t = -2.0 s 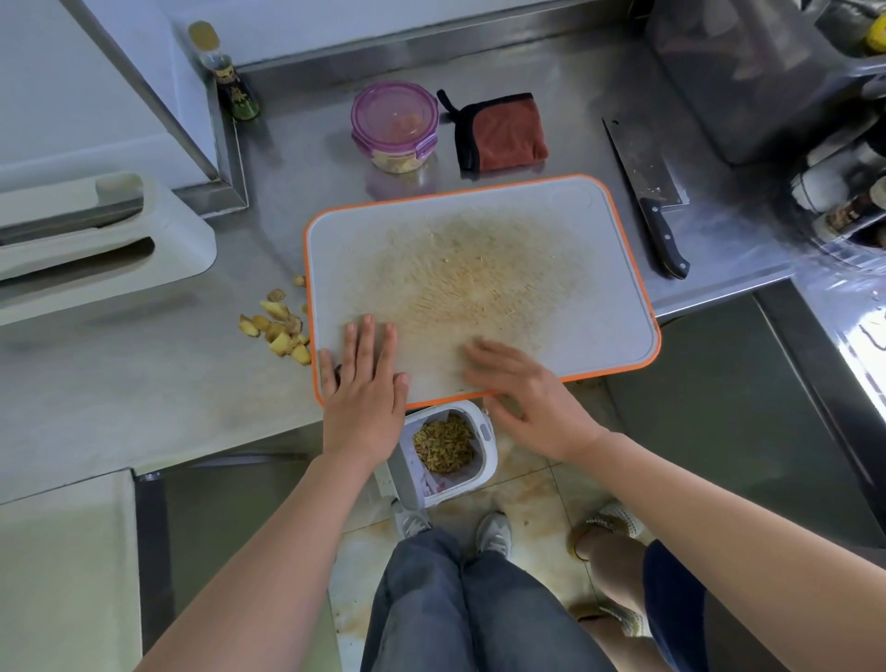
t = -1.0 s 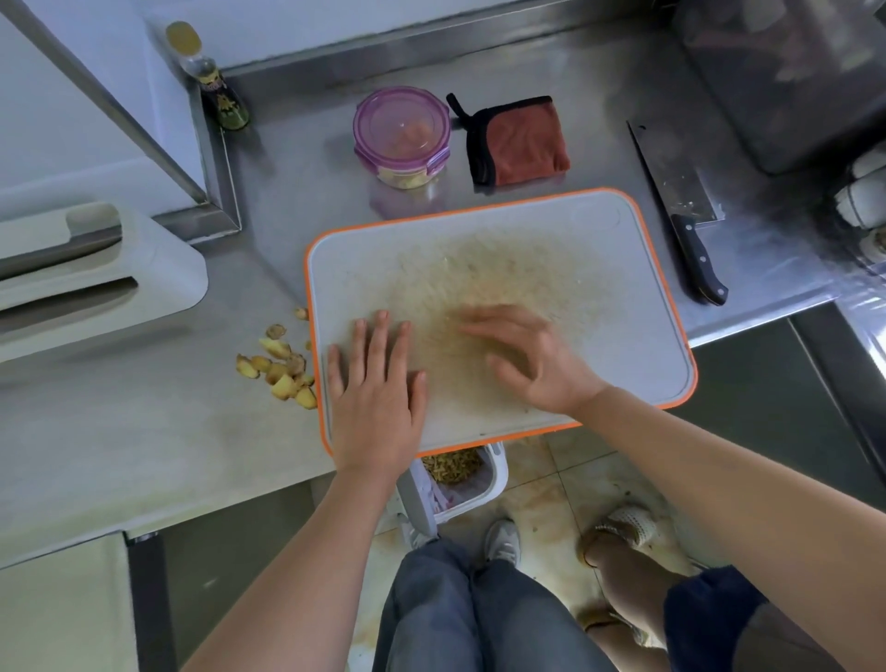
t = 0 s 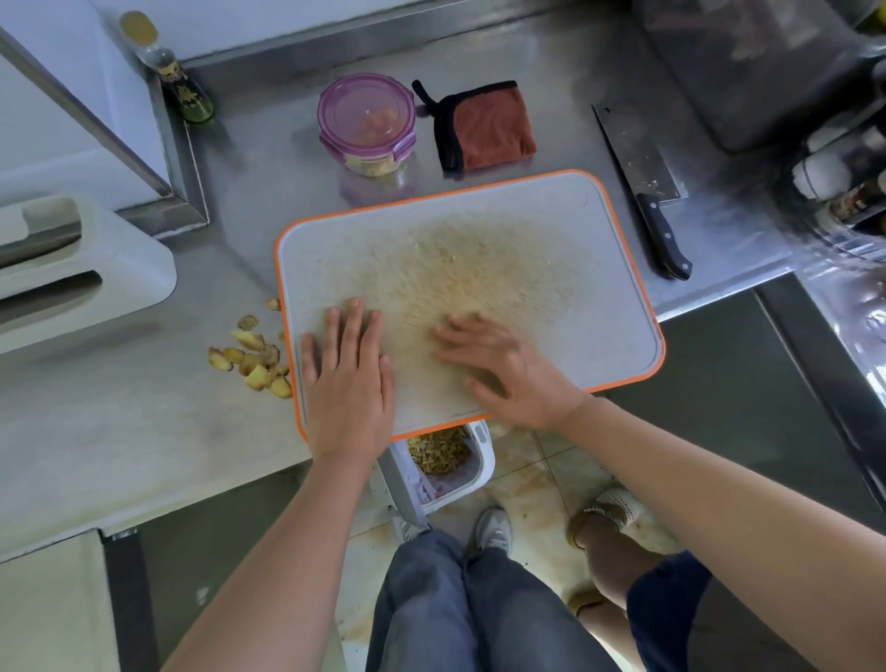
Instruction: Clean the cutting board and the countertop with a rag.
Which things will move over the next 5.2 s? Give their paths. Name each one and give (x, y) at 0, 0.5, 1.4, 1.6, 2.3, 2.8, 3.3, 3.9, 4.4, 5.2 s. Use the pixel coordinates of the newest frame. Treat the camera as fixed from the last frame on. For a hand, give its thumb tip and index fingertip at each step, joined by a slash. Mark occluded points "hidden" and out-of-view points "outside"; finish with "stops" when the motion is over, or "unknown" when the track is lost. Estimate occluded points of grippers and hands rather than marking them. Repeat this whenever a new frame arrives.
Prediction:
left hand: (379, 355)/(369, 313) (381, 356)/(370, 311) (388, 377)/(370, 328) (388, 377)/(371, 327) (389, 376)/(371, 330) (388, 376)/(373, 328) (366, 343)/(362, 338) (361, 353)/(369, 336) (375, 374)/(374, 331) (375, 372)/(369, 320)
right hand: (466, 377)/(439, 350) (486, 410)/(456, 390) (515, 442)/(483, 407) (524, 430)/(487, 401) (486, 430)/(450, 412) (491, 408)/(459, 381) (459, 295)/(462, 244) (454, 371)/(429, 334) (479, 443)/(452, 407) (489, 447)/(452, 425)

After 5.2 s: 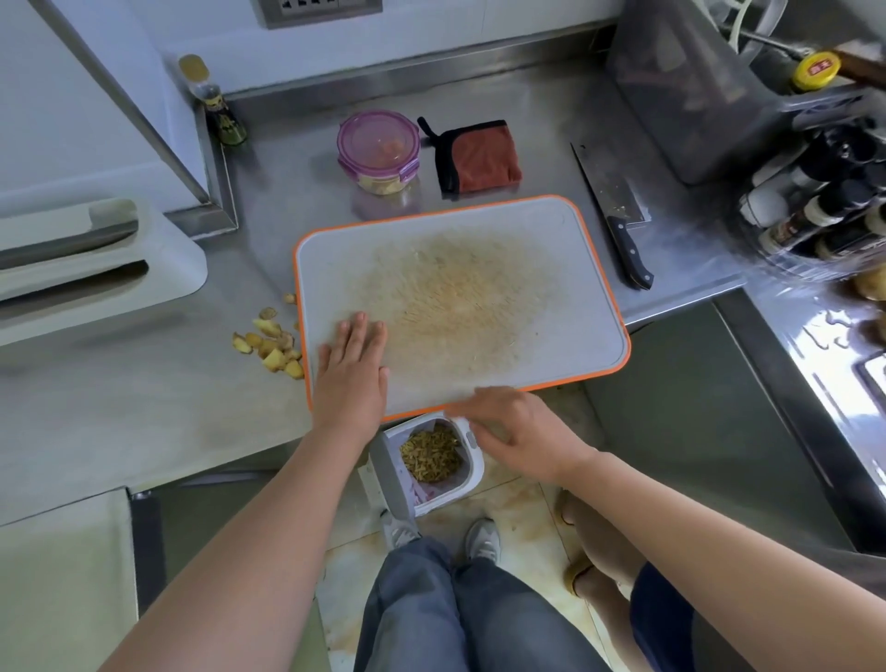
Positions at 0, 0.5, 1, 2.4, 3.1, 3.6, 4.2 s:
red rag with black trim: (476, 158) (476, 158) (476, 158) (452, 300) (441, 280) (410, 302) (444, 340)
left hand: (378, 359)/(375, 314) (382, 361)/(379, 319) (387, 325)/(384, 289) (427, 243)/(455, 265) (353, 325)/(353, 281) (356, 323)/(332, 270) (357, 326)/(330, 272)
right hand: (475, 422)/(444, 405) (465, 392)/(438, 368) (507, 264)/(491, 260) (429, 308)/(442, 275) (473, 288)/(440, 266) (444, 290)/(403, 296) (471, 314)/(433, 334)

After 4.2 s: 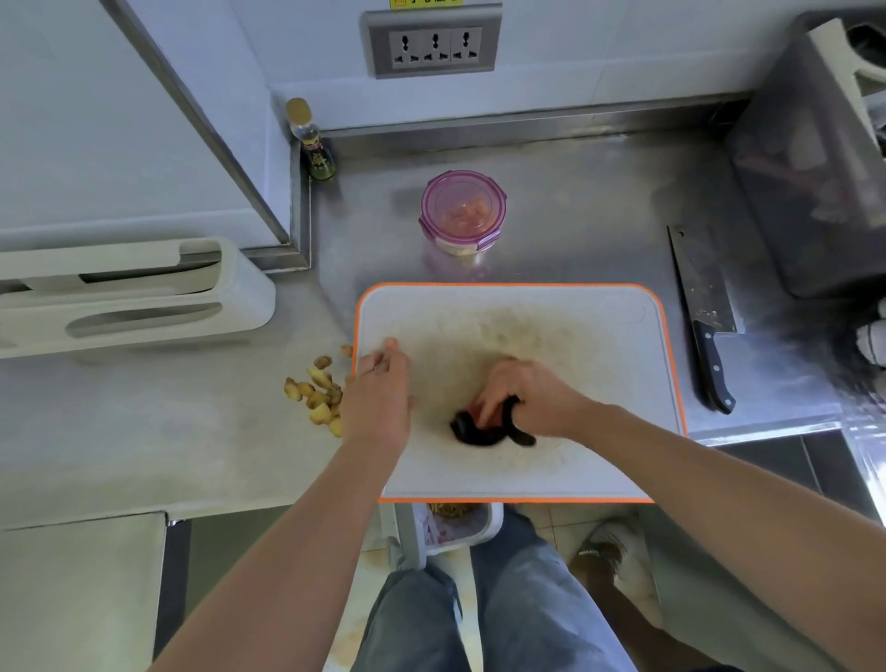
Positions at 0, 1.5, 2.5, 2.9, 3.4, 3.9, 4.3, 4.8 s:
red rag with black trim: (489, 420) (533, 413) (568, 399) (494, 452) (486, 485) (492, 496) (496, 484) (474, 495)
left hand: (404, 391)/(388, 332) (436, 431)/(412, 372) (429, 439)/(406, 380) stops
right hand: (523, 411)/(480, 423) (559, 462)/(533, 423) (584, 415)/(589, 396) (517, 489)/(495, 460) (511, 515)/(483, 490) (511, 527)/(488, 493) (511, 523)/(493, 489) (505, 507)/(467, 496)

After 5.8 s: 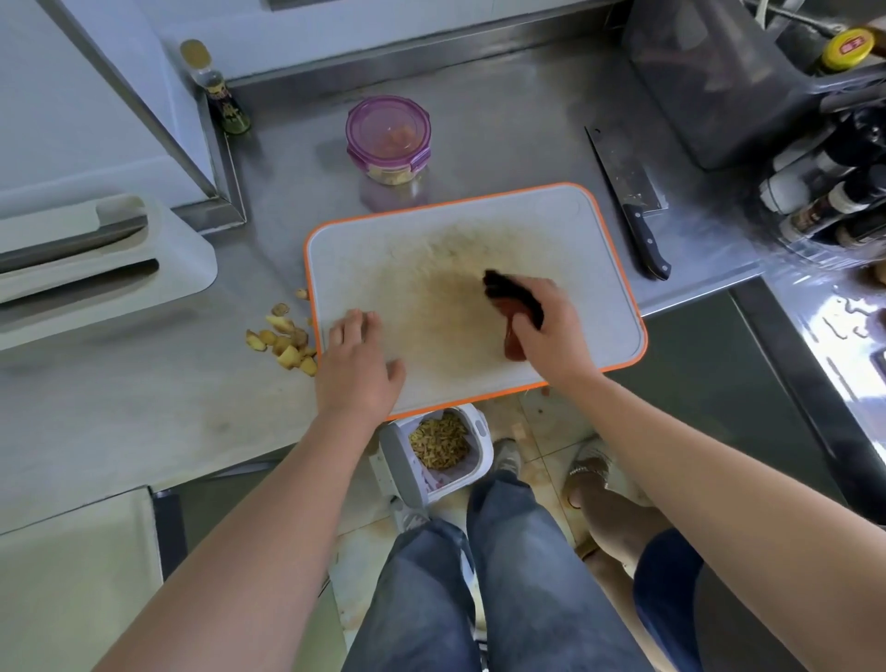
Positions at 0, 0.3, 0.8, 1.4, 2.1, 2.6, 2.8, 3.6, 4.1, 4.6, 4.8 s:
red rag with black trim: (514, 309) (471, 355) (472, 228) (493, 247) (441, 269) (462, 289) (452, 385) (583, 342) (458, 422) (454, 414) (473, 380)
left hand: (395, 354)/(370, 311) (374, 333)/(368, 324) (363, 327)/(368, 329) (363, 347)/(372, 324) (369, 337)/(372, 326) (369, 342)/(372, 326) (358, 348)/(372, 323) (384, 389)/(369, 346) (361, 397)/(366, 341) (356, 402)/(364, 341) (353, 402)/(366, 341)
right hand: (525, 324)/(500, 285) (497, 356)/(459, 341) (492, 245)/(463, 221) (514, 259)/(480, 234) (468, 278)/(438, 269) (492, 297)/(461, 287) (475, 366)/(448, 377) (589, 363)/(586, 318) (474, 441)/(451, 396) (478, 428)/(447, 418) (504, 376)/(468, 359)

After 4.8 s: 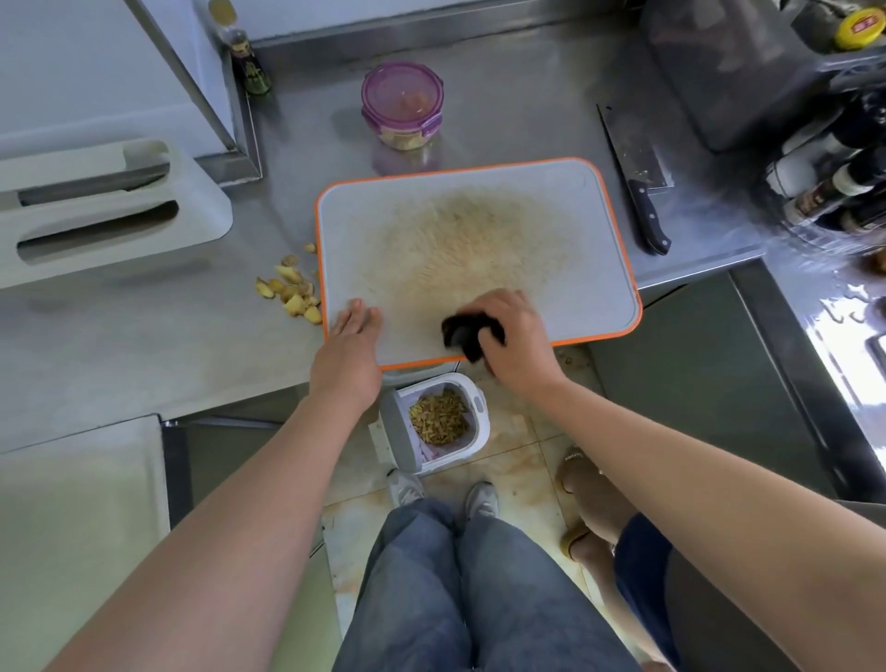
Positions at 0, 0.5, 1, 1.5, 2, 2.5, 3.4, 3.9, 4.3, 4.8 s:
red rag with black trim: (469, 334) (450, 274) (439, 251) (504, 189) (422, 312) (434, 318) (402, 299) (421, 265) (388, 243) (443, 281)
left hand: (354, 350)/(370, 293) (345, 346)/(372, 294) (349, 316)/(371, 295) (345, 302)/(362, 304) (340, 294)/(359, 295) (346, 302)/(361, 296) (333, 317)/(343, 304) (334, 314)/(342, 292) (344, 340)/(343, 311) (347, 341)/(345, 306)
right hand: (499, 332)/(465, 314) (474, 296)/(448, 255) (458, 273)/(432, 243) (514, 198)/(502, 165) (436, 290)/(418, 310) (447, 298)/(426, 316) (409, 274)/(396, 291) (457, 262)/(417, 265) (417, 248)/(376, 236) (474, 276)/(434, 277)

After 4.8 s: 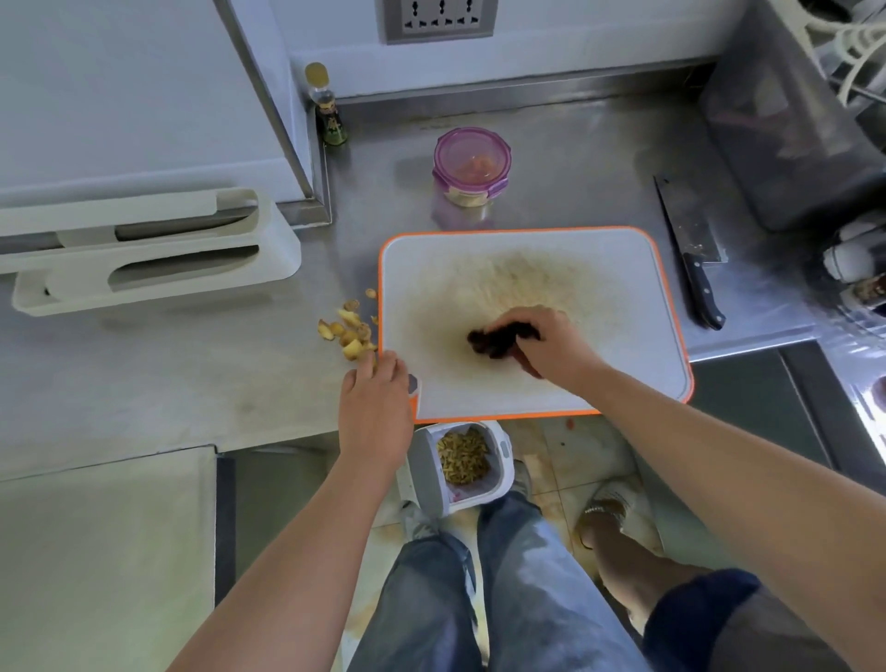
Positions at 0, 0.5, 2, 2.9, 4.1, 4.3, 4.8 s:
white cutting board with orange rim: (529, 320) (529, 320) (526, 322) (536, 261) (335, 27) (321, 17) outside
red rag with black trim: (500, 341) (498, 329) (609, 412) (731, 308) (394, 231) (369, 209) (397, 261)
left hand: (400, 390)/(399, 355) (407, 392)/(399, 348) (400, 403)/(403, 434) (378, 278)/(412, 292) (296, 119)/(324, 115) (299, 78)/(321, 63) (300, 41)/(300, 48)
right hand: (531, 339)/(492, 336) (528, 335)/(487, 312) (520, 420)/(531, 383) (632, 316)/(604, 298) (391, 150)/(411, 179) (366, 131)/(381, 154) (342, 220)/(349, 207)

